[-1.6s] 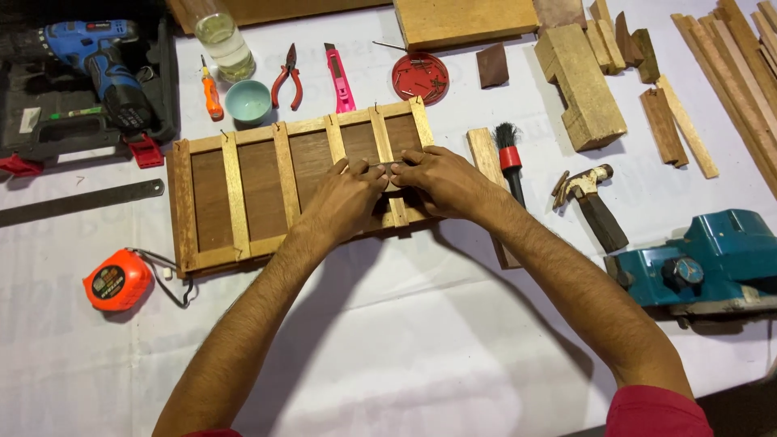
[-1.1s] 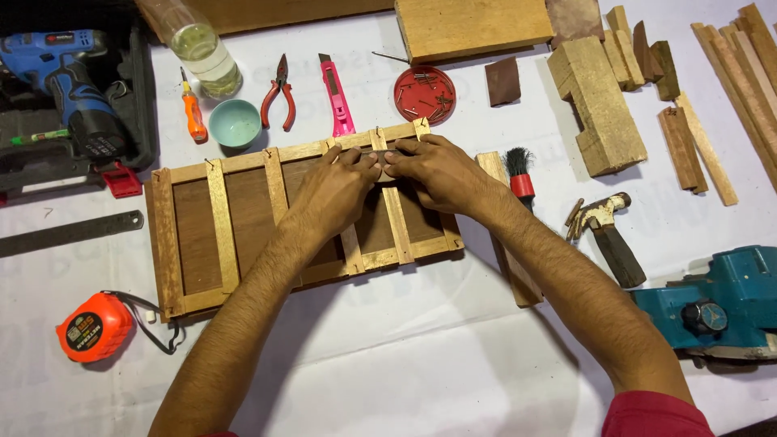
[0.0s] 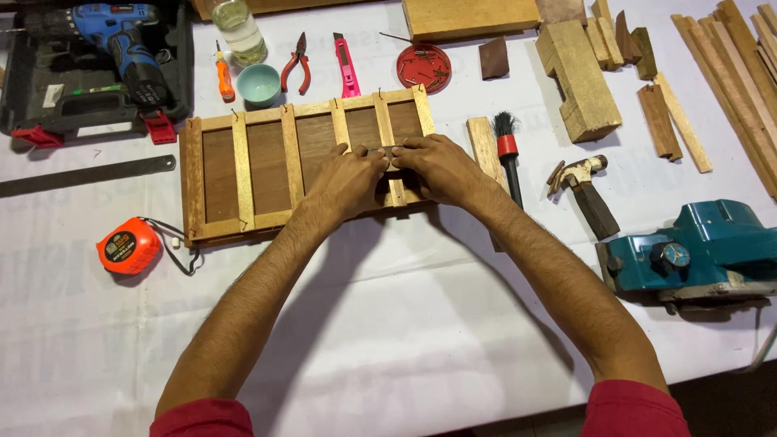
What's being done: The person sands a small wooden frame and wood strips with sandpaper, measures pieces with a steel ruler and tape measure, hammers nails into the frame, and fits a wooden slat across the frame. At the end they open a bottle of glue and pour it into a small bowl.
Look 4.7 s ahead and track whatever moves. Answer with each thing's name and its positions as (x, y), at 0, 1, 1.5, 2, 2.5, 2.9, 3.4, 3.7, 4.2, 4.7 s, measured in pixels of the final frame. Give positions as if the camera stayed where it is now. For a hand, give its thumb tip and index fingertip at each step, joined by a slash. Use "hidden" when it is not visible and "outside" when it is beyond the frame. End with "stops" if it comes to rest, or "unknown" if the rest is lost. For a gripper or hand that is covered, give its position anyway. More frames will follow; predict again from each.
folded sandpaper sheet: (388, 159) (383, 149) (386, 167) (383, 128) (385, 140) (385, 159) (188, 202) (70, 191) (116, 185) (115, 201)
left hand: (376, 188)/(381, 171) (367, 164)/(376, 156) (371, 188)/(377, 178) (366, 145)/(378, 132) (367, 154)/(377, 150) (363, 167)/(352, 158) (146, 182)/(164, 192) (44, 189)/(58, 197) (87, 191)/(78, 180) (78, 186)/(65, 176)
right hand: (418, 183)/(398, 164) (403, 162)/(389, 150) (408, 182)/(392, 169) (409, 136)/(389, 122) (415, 152)/(393, 138) (412, 156)/(393, 140) (201, 183)/(225, 203) (76, 172)/(101, 175) (145, 170)/(147, 157) (145, 178)/(146, 162)

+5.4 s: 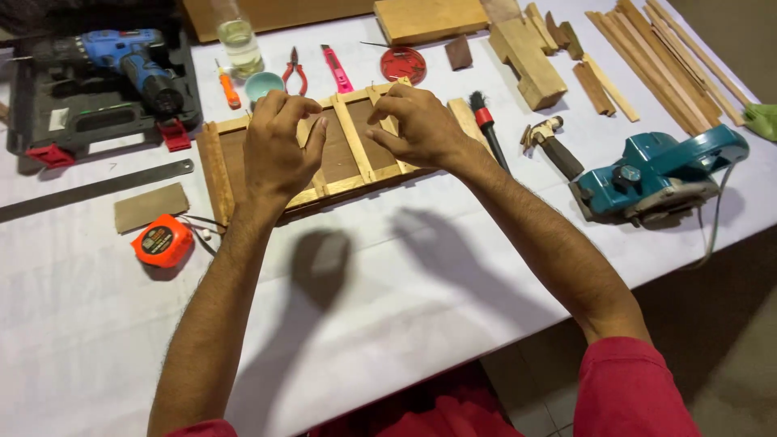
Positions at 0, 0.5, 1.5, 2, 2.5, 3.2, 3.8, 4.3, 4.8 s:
black and red brush: (487, 126) (487, 126) (500, 100) (434, 109) (410, 95) (423, 116) (408, 90) (492, 122) (525, 170)
left hand: (323, 121)/(313, 113) (463, 135)/(456, 126) (440, 129)/(437, 95) (400, 161)/(396, 144) (378, 158)/(382, 144) (370, 165)/(380, 150) (374, 179)/(377, 169) (433, 169)/(433, 154) (507, 199)/(510, 175)
right hand: (370, 134)/(377, 124) (490, 133)/(495, 130) (479, 109)/(481, 98) (417, 124)/(420, 130) (397, 105)/(400, 113) (409, 127)/(412, 133) (393, 100)/(398, 107) (484, 117)/(477, 104) (538, 181)/(520, 173)

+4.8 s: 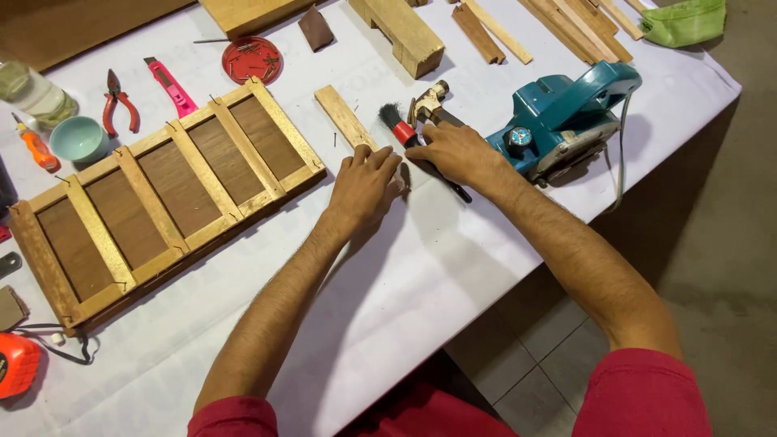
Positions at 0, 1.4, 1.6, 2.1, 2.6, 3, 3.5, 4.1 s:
claw hammer: (437, 109) (427, 90) (367, 114) (287, 146) (293, 151) (276, 154) (255, 159) (265, 158)
small metal nail: (335, 140) (322, 109) (259, 131) (235, 192) (256, 196) (260, 197) stops
left hand: (399, 188)/(396, 159) (328, 115)/(321, 107) (269, 136)/(262, 128) (235, 190)/(234, 189) (255, 196)/(249, 195) (261, 198)/(254, 196) stops
right hand: (429, 157)/(408, 152) (420, 91)/(435, 85) (366, 95)/(360, 117) (275, 134)/(284, 156) (285, 149)/(293, 165) (270, 161)/(278, 171) (252, 182)/(254, 162) (258, 180)/(268, 162)

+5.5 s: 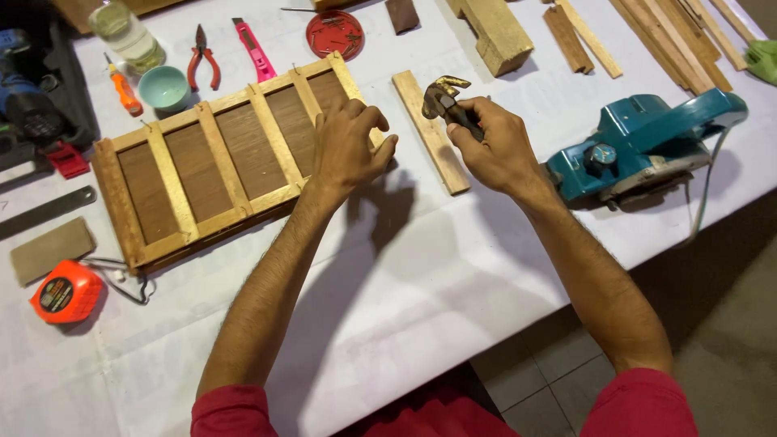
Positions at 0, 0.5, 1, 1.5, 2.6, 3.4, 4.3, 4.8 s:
claw hammer: (454, 110) (521, 99) (520, 100) (511, 128) (531, 146) (531, 146) (447, 59) (362, 19)
small metal nail: hidden hidden hidden hidden (423, 81) (436, 92) (349, 106) (344, 92)
left hand: (393, 141)/(380, 131) (495, 116)/(496, 92) (489, 111)/(490, 98) (449, 105)/(452, 96) (429, 88)/(429, 78) (421, 97)/(432, 91) (349, 109)/(349, 105) (351, 104)/(350, 108)
right hand: (451, 127)/(455, 116) (517, 124)/(534, 99) (511, 122)/(533, 105) (484, 100)/(504, 90) (461, 99)/(476, 106) (487, 130)/(504, 124) (449, 71)/(457, 62) (376, 37)/(385, 45)

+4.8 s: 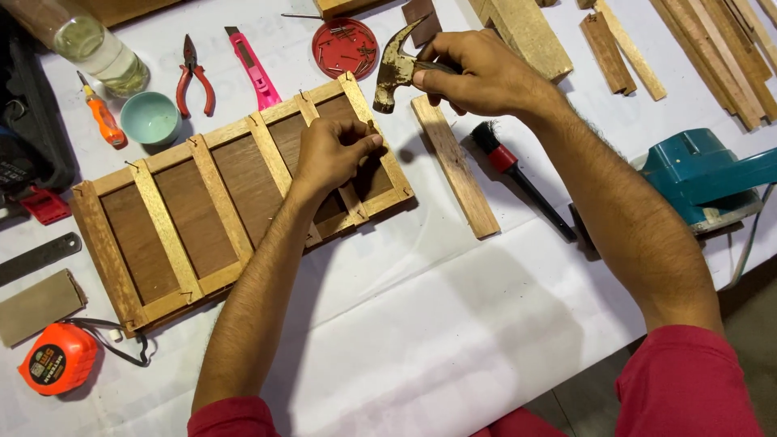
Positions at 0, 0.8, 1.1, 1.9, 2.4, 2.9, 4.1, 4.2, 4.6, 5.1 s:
claw hammer: (413, 69) (380, 76) (378, 77) (373, 67) (370, 75) (368, 70) (372, 76) (374, 83) (370, 59) (375, 83)
right hand: (418, 71)/(426, 76) (384, 75)/(387, 68) (385, 77)/(388, 72) (377, 62)/(378, 56) (374, 71)/(376, 70) (369, 68)/(372, 64) (376, 74)/(378, 72) (376, 73)/(378, 69) (374, 51)/(372, 50) (374, 74)/(378, 69)

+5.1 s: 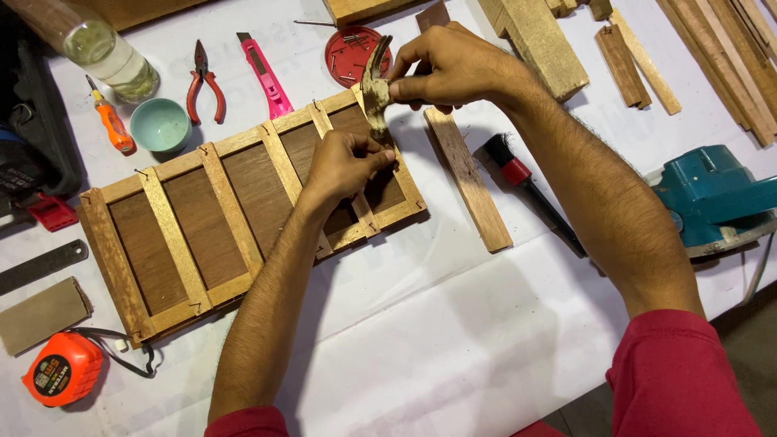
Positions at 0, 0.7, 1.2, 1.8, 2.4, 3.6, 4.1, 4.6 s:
claw hammer: (391, 90) (591, 122) (579, 139) (568, 136) stops
flat wooden slat: (467, 178) (467, 178) (467, 178) (468, 168) (381, 125) (198, 186) (208, 186) (200, 234)
left hand: (393, 156)/(388, 157) (527, 133)/(516, 124) (559, 148)/(555, 131) (458, 128)/(449, 115) (328, 159)/(304, 148) (137, 239)/(101, 212) (156, 236)/(124, 209) (134, 303)/(89, 275)
right hand: (392, 82)/(395, 76) (592, 157)/(621, 133) (584, 163)/(611, 148) (483, 185)/(501, 164) (409, 159)/(387, 170) (232, 200)/(213, 170) (240, 206)/(230, 173) (244, 256)/(217, 226)

